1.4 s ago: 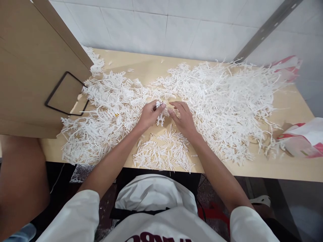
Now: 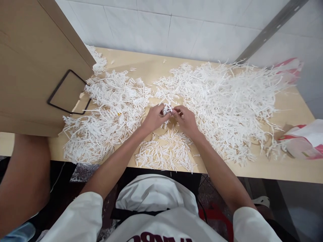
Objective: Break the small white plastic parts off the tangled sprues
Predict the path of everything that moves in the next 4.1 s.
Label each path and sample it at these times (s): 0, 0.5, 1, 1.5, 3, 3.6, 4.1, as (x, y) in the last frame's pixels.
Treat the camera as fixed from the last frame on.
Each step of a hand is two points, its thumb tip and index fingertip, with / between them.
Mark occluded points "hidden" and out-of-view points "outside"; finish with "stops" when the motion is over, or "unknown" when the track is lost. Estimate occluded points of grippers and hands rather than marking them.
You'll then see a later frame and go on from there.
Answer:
white branched plastic sprue: (168, 110) (171, 110) (171, 110) (164, 108) (175, 112) (174, 111) (166, 110)
left hand: (171, 112)/(165, 114) (169, 115)/(167, 117) (170, 115)/(167, 115) (169, 106)/(164, 110) (169, 116)/(169, 115) (171, 116)/(168, 116) (171, 108)/(163, 114)
right hand: (173, 111)/(172, 112) (173, 114)/(174, 116) (174, 115)/(178, 121) (178, 110)/(174, 106) (175, 114)/(176, 118) (174, 114)/(178, 120) (177, 110)/(175, 105)

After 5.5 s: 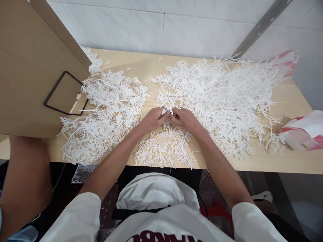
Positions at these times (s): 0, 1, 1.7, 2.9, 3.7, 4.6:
left hand: (169, 112)/(164, 117) (169, 104)/(163, 112) (168, 107)/(171, 103) (170, 111)/(171, 107) (169, 115)/(169, 112) (167, 104)/(167, 103)
right hand: (170, 115)/(173, 118) (173, 111)/(177, 118) (177, 107)/(172, 102) (173, 105)/(175, 106) (171, 110)/(174, 115) (178, 103)/(176, 102)

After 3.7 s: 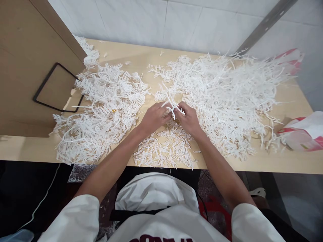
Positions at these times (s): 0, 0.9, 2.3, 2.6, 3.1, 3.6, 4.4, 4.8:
white branched plastic sprue: (172, 106) (168, 106) (171, 111) (172, 111) (164, 109) (168, 108) (168, 111) (169, 111)
left hand: (171, 113)/(171, 111) (170, 102)/(169, 101) (173, 113)/(172, 113) (172, 114)/(171, 113) (163, 101)/(162, 102) (170, 105)/(169, 107) (174, 110)/(170, 112) (172, 110)/(171, 114)
right hand: (173, 109)/(176, 113) (181, 102)/(179, 100) (173, 113)/(178, 117) (172, 111)/(178, 117) (172, 111)/(171, 112) (172, 108)/(173, 108) (172, 108)/(175, 110) (170, 112)/(173, 115)

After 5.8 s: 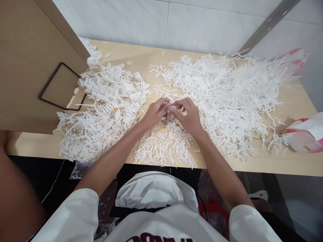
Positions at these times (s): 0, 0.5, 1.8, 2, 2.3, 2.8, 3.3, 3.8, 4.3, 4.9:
white branched plastic sprue: (168, 109) (169, 109) (167, 107) (167, 107) (167, 107) (165, 103) (169, 105) (170, 105) (173, 103) (167, 100)
left hand: (171, 104)/(170, 106) (175, 107)/(172, 106) (171, 103)/(168, 103) (173, 106)/(170, 107) (172, 105)/(169, 106) (171, 104)/(170, 106) (164, 110)/(169, 111) (171, 108)/(169, 112) (169, 109)/(167, 112) (162, 103)/(162, 106)
right hand: (172, 109)/(173, 107) (176, 107)/(176, 108) (171, 110)/(177, 111) (171, 108)/(174, 110) (173, 108)/(172, 113) (169, 109)/(172, 107) (172, 109)/(173, 110) (173, 111)/(172, 111) (175, 112)/(176, 114) (177, 113)/(176, 116)

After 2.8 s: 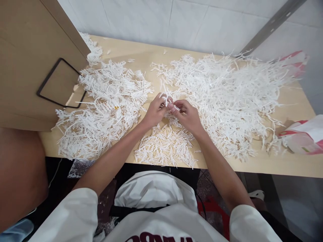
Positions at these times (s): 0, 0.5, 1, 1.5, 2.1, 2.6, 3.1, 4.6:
white branched plastic sprue: (168, 102) (171, 104) (171, 105) (175, 103) (169, 99) (168, 104) (166, 104) (172, 104)
left hand: (173, 103)/(172, 105) (166, 109)/(171, 110) (173, 107)/(170, 111) (171, 109)/(169, 111) (164, 102)/(163, 105) (173, 100)/(170, 106) (172, 100)/(168, 106) (170, 98)/(168, 92)
right hand: (172, 109)/(174, 106) (174, 109)/(175, 109) (175, 110)/(174, 111) (177, 112)/(178, 114) (179, 112)/(178, 115) (172, 109)/(173, 108) (171, 117)/(175, 124) (179, 103)/(181, 101)

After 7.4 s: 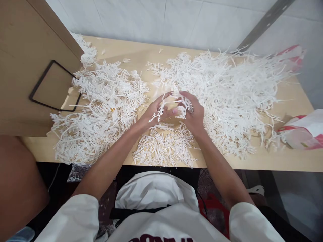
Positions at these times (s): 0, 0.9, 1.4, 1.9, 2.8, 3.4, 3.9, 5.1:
white branched plastic sprue: (172, 107) (164, 109) (164, 113) (163, 113) (161, 111) (160, 110) (164, 111) (175, 110)
left hand: (175, 108)/(175, 97) (174, 107)/(172, 103) (176, 111)/(167, 114) (173, 106)/(170, 109) (174, 106)/(169, 107) (171, 104)/(167, 107) (173, 104)/(171, 103) (176, 110)/(176, 100)
right hand: (181, 105)/(179, 93) (172, 108)/(172, 97) (175, 105)/(174, 103) (175, 105)/(173, 110) (175, 106)/(173, 107) (186, 108)/(182, 113) (173, 105)/(172, 104) (176, 106)/(173, 104)

